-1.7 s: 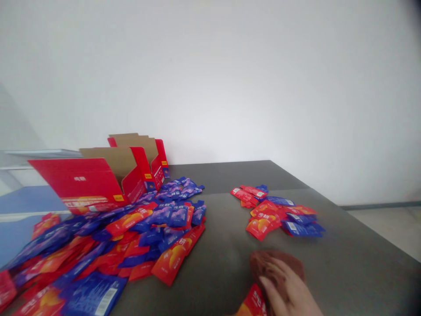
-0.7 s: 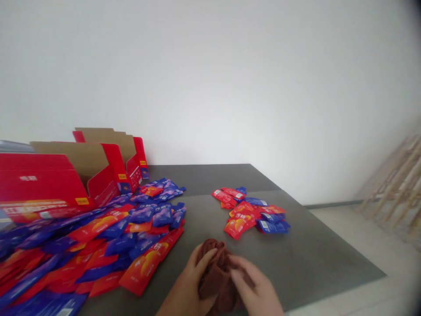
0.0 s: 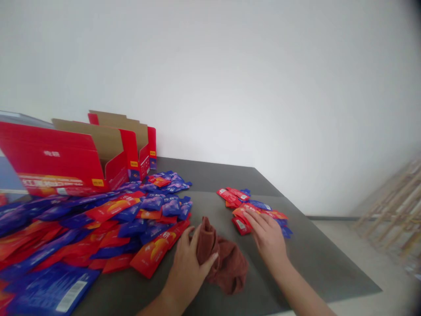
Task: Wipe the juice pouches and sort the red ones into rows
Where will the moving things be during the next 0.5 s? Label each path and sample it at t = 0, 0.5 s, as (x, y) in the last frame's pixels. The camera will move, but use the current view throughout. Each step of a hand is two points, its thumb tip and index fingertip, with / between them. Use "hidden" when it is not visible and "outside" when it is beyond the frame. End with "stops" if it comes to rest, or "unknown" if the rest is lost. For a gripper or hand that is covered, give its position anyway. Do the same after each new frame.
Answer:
brown cloth: (221, 259) (205, 260)
red juice pouch: (243, 219) (179, 297)
left hand: (209, 252)/(202, 227) (165, 277)/(195, 274)
right hand: (252, 228)/(241, 216) (214, 298)/(212, 264)

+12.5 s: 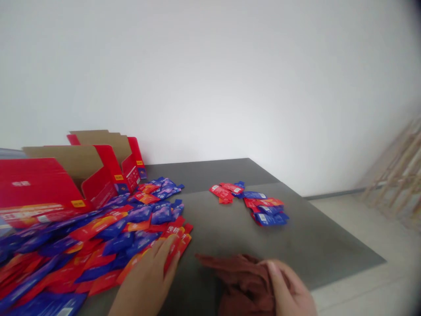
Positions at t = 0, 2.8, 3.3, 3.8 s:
brown cloth: hidden (255, 262) (258, 269) (240, 264)
red juice pouch: (179, 247) (169, 254) stops
blue juice pouch: (271, 219) (235, 301) hidden hidden

